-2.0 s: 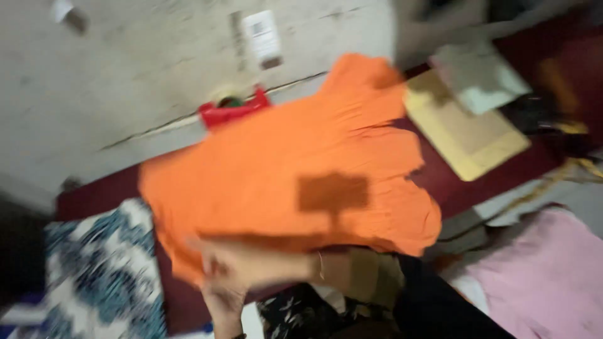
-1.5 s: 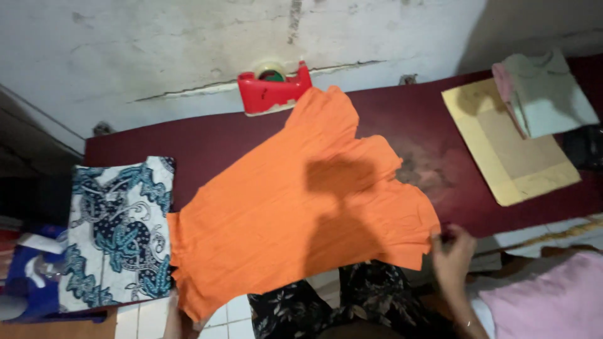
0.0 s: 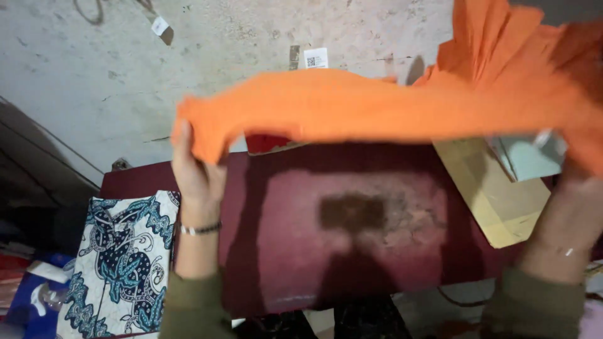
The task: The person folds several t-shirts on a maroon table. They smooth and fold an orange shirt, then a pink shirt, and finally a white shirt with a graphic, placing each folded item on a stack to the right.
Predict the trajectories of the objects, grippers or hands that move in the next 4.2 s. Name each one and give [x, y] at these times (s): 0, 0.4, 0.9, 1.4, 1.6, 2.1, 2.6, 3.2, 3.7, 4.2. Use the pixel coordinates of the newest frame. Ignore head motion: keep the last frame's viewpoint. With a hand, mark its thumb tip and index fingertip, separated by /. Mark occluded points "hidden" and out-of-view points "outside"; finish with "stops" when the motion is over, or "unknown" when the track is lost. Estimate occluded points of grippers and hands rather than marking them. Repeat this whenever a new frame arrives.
orange shirt: [386, 105] [357, 208] [346, 226] [349, 223] [344, 225] [346, 224] [351, 229] [335, 210] [337, 207] [339, 226]
left hand: [183, 123]/[191, 99] [244, 255]/[244, 264] [228, 228]/[210, 226] [239, 223]/[215, 211] [249, 222]/[231, 206] [305, 295]/[314, 271] [298, 294]/[302, 279] [280, 251]/[272, 259] [281, 250]/[273, 260] [283, 267]/[272, 276]
right hand: [557, 175]/[602, 152] [466, 277]/[467, 285] [462, 268]/[470, 269] [392, 233]/[400, 208] [412, 227]/[426, 208] [342, 299]/[333, 271] [487, 304]/[474, 275] [413, 163]/[417, 156] [439, 196]/[448, 183] [456, 228]/[459, 221]

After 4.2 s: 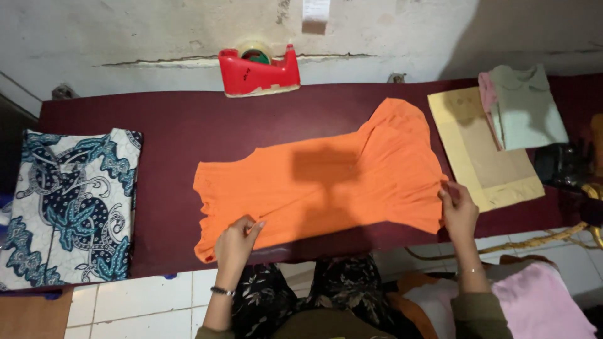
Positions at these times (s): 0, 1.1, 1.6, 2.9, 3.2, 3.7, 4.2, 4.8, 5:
orange shirt: [325, 184] [330, 197] [330, 194] [331, 198] [326, 199] [320, 197] [323, 194] [329, 205] [335, 200]
left hand: [263, 223]/[251, 231] [266, 233]/[254, 239] [269, 232]/[258, 234] [269, 238]/[259, 247] [269, 238]/[260, 245] [266, 238]/[257, 246] [265, 237]/[257, 244] [263, 259]/[262, 253] [266, 251]/[259, 248]
right hand: [442, 191]/[447, 184] [459, 208]/[459, 216] [437, 214]/[458, 209] [458, 209]/[462, 209] [406, 140]/[409, 121] [386, 125]/[395, 111] [394, 175]/[400, 164] [480, 303]/[478, 289] [478, 243]/[475, 231]

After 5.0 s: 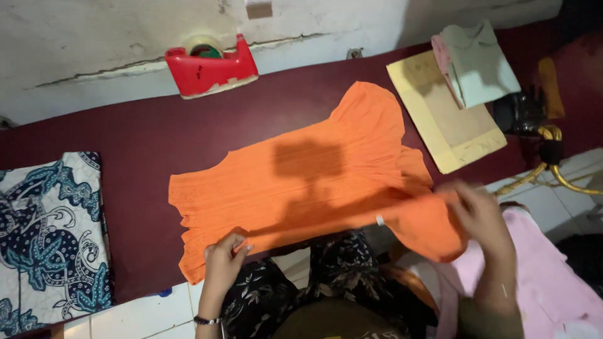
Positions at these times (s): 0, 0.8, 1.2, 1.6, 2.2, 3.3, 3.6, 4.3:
orange shirt: [311, 184] [302, 177] [305, 184] [305, 181] [311, 177] [313, 189] [306, 190] [303, 194]
left hand: [250, 246]/[243, 244] [250, 228]/[239, 238] [239, 229]/[222, 231] [263, 229]/[247, 204] [235, 158]/[235, 137] [243, 193]/[245, 186] [246, 192]/[240, 185] [244, 194]/[239, 185]
right hand: [450, 201]/[445, 191] [411, 185]/[418, 179] [416, 196]/[422, 185] [320, 205]/[313, 180] [253, 211]/[249, 184] [321, 191]/[313, 167] [372, 156]/[368, 136] [394, 126]/[389, 122]

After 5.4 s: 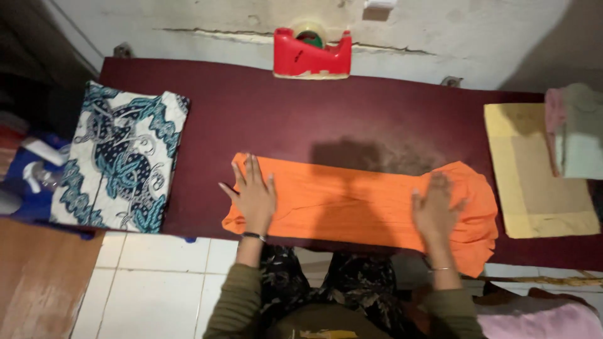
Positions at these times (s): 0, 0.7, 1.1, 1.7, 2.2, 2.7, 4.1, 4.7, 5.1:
orange shirt: [358, 207] [367, 209] [365, 211] [365, 209] [358, 211] [359, 217] [367, 211] [323, 207] [323, 206]
left hand: [271, 174]/[252, 156] [240, 232]/[232, 219] [280, 204]/[274, 173] [287, 173]/[262, 153] [434, 232]/[449, 215] [442, 260]/[455, 232] [462, 235]/[451, 205] [354, 190]/[350, 187] [349, 199]/[339, 181]
right hand: [414, 190]/[439, 171] [428, 189]/[453, 173] [429, 189]/[453, 174] [457, 200]/[463, 187] [493, 286]/[483, 277] [440, 280]/[435, 268] [479, 236]/[464, 212] [364, 210]/[378, 184] [367, 211]/[373, 186]

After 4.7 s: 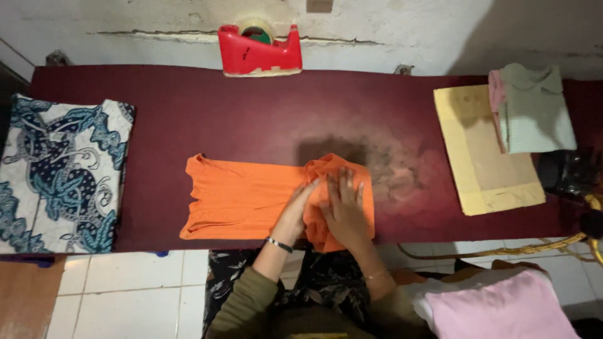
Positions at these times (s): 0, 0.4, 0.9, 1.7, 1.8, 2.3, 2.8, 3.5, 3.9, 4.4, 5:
orange shirt: [283, 202] [283, 201] [285, 200] [236, 183] [233, 189] [220, 195] [223, 197] [220, 198] [221, 193] [232, 184] [329, 192]
left hand: [312, 182]/[311, 180] [309, 192]/[299, 174] [344, 253]/[339, 212] [240, 207]/[253, 204] [227, 207]/[240, 197] [211, 219]/[222, 205] [208, 216]/[223, 207] [204, 220]/[220, 206] [172, 242]/[183, 234] [170, 250]/[177, 241] [241, 198]/[249, 196]
right hand: [322, 201]/[334, 174] [325, 202]/[329, 176] [364, 201]/[372, 184] [304, 214]/[308, 191] [286, 220]/[287, 197] [266, 204]/[269, 175] [235, 158]/[250, 160] [238, 200]/[245, 167] [193, 252]/[196, 200] [206, 208]/[200, 193] [371, 167]/[366, 166]

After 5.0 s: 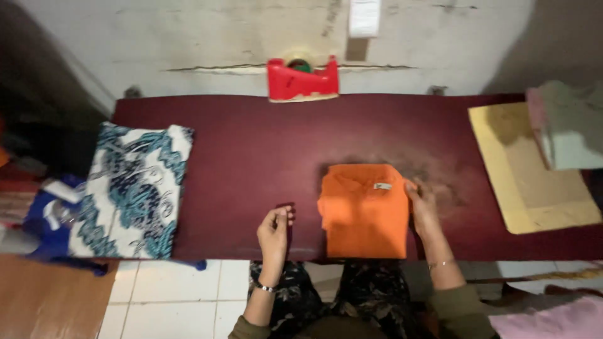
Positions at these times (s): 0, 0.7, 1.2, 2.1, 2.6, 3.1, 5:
orange shirt: [365, 211] [369, 217] [364, 210] [366, 206] [364, 207] [361, 205] [594, 126]
left hand: [283, 213]/[290, 211] [333, 189]/[329, 191] [328, 163]/[326, 166] [336, 201]/[333, 206] [359, 195]/[348, 168] [362, 231]/[343, 199] unknown
right hand: [406, 187]/[400, 186] [406, 192]/[411, 193] [400, 173]/[393, 172] [398, 201]/[401, 211] [361, 202]/[370, 184] [367, 218]/[387, 196] outside

